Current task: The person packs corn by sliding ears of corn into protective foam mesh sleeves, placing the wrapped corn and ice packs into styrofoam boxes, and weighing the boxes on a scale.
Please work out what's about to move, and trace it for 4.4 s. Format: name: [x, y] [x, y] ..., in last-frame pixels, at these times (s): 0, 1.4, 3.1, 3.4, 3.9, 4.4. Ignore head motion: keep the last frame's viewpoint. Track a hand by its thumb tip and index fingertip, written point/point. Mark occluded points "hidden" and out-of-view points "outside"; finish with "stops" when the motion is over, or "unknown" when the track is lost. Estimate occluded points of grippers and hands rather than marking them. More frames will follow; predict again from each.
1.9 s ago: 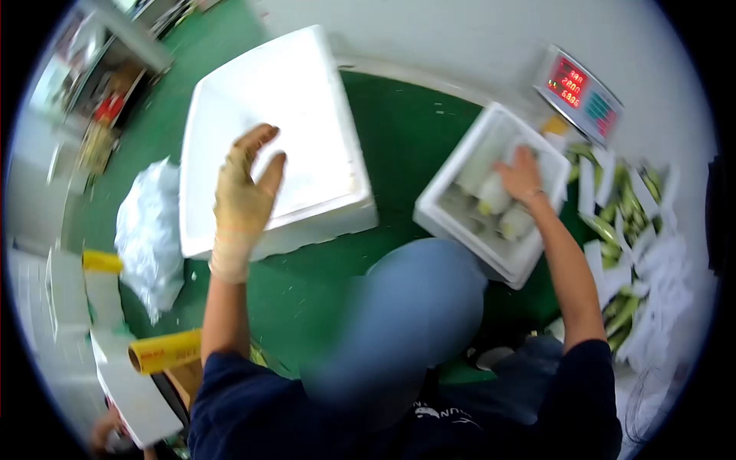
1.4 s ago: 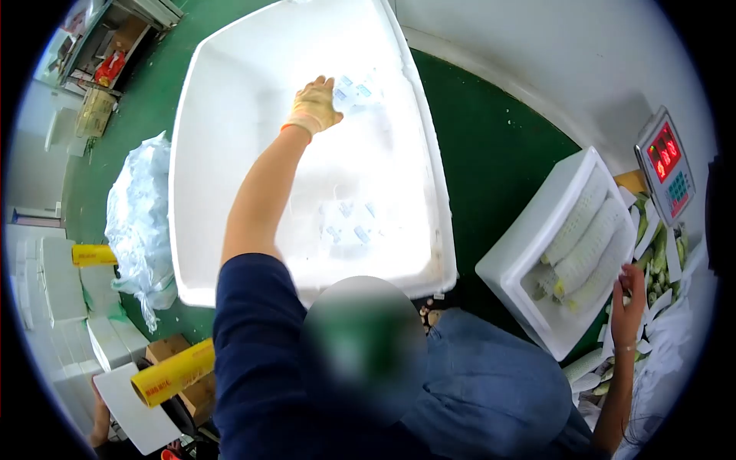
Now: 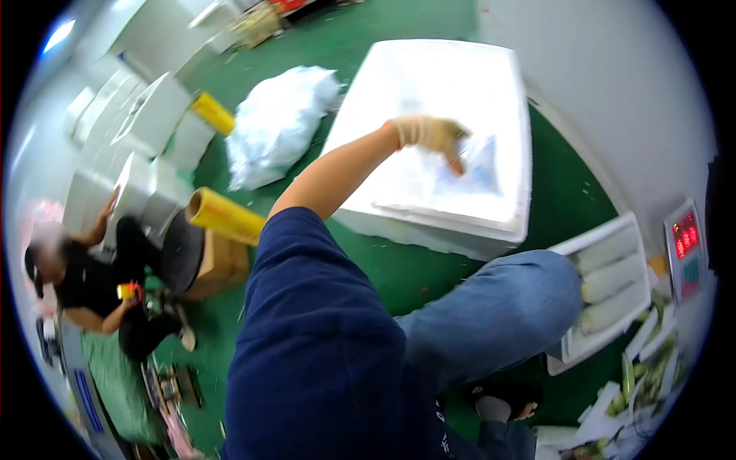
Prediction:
small white styrofoam box: [600, 290] [600, 290] [591, 292] [604, 434] outside [272, 452]
ice pack: [469, 164] [554, 318] [580, 376] stops
left hand: [459, 176]/[464, 134] [575, 284]/[573, 278] [576, 246]/[575, 245] [640, 390]/[649, 382] outside outside
right hand: outside/[586, 458] [578, 306]/[584, 290] [595, 327]/[594, 331] outside outside [246, 418]/[241, 415]

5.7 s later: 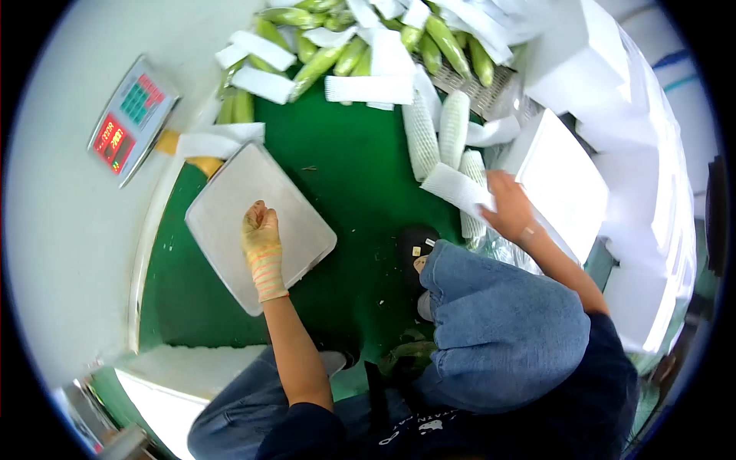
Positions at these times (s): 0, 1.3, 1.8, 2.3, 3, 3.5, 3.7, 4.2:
white foam mesh sleeve: [224, 139] [234, 127] [382, 121] [357, 107] [366, 125] [370, 129] [377, 129] [385, 152]
white foam mesh sleeve: hidden hidden [391, 66] [391, 66] [391, 66] [391, 66] [395, 70] [325, 126]
white foam mesh sleeve: [458, 190] hidden [499, 153] [498, 109] stops
ear of corn: hidden [363, 68] [363, 68] [363, 68] [369, 97] [373, 131] [378, 126] [386, 153]
left hand: [274, 210]/[265, 202] [211, 131]/[216, 114] [398, 109]/[393, 107] [335, 98]/[331, 90] [372, 117]/[375, 114] [349, 104]/[343, 103] [385, 140]/[370, 125] [322, 84]/[329, 83]
right hand: [486, 208]/[492, 175] [339, 100]/[324, 75] [422, 107]/[426, 84] [338, 78]/[345, 87] [378, 101]/[385, 97] [370, 128]/[370, 135] [397, 86]/[402, 73] [337, 86]/[337, 85]

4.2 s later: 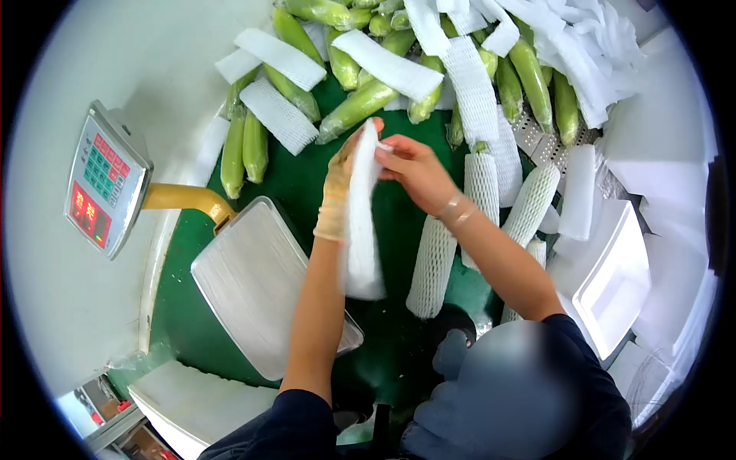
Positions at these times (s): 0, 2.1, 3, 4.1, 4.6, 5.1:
white foam mesh sleeve: [363, 213] [436, 227] stops
white foam mesh sleeve: [471, 89] [459, 141] [418, 148] [333, 169] stops
white foam mesh sleeve: [389, 64] [389, 64] [389, 64] [495, 154] [449, 65] [477, 130]
ear of corn: [425, 92] [425, 92] [416, 146] [333, 169] stops
ear of corn: [488, 64] [488, 64] [488, 64] [488, 64] [488, 64] [470, 150]
left hand: [363, 143]/[374, 135] [414, 98]/[415, 92] [388, 133]/[392, 134] [465, 97]/[469, 95] [468, 61]/[466, 57] [456, 59]/[459, 78]
right hand: [386, 148]/[386, 143] [437, 95]/[432, 96] [424, 133]/[418, 144] [471, 106]/[467, 100] [478, 46]/[484, 52] [507, 70]/[487, 85]

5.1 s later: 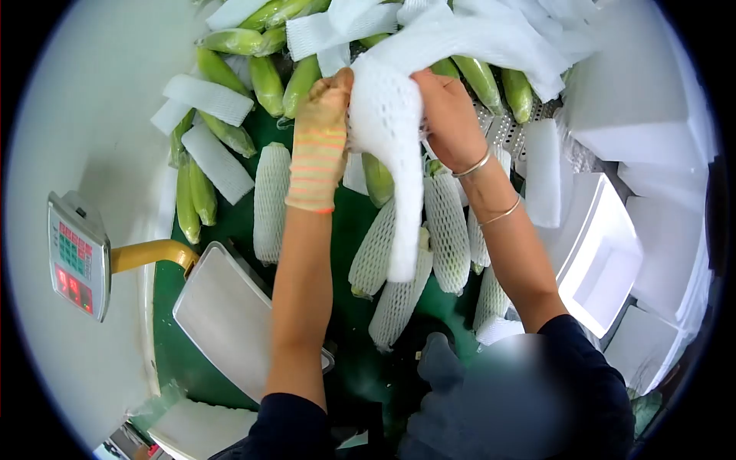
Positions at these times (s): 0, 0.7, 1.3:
white foam mesh sleeve: [389, 144] [358, 214] [326, 254]
ear of corn: [378, 172] [363, 210] [334, 251]
left hand: [346, 71]/[360, 89] [330, 172]/[333, 166] [341, 216]/[320, 208]
right hand: [410, 65]/[392, 89] [382, 184]/[386, 184] [369, 163]/[345, 161]

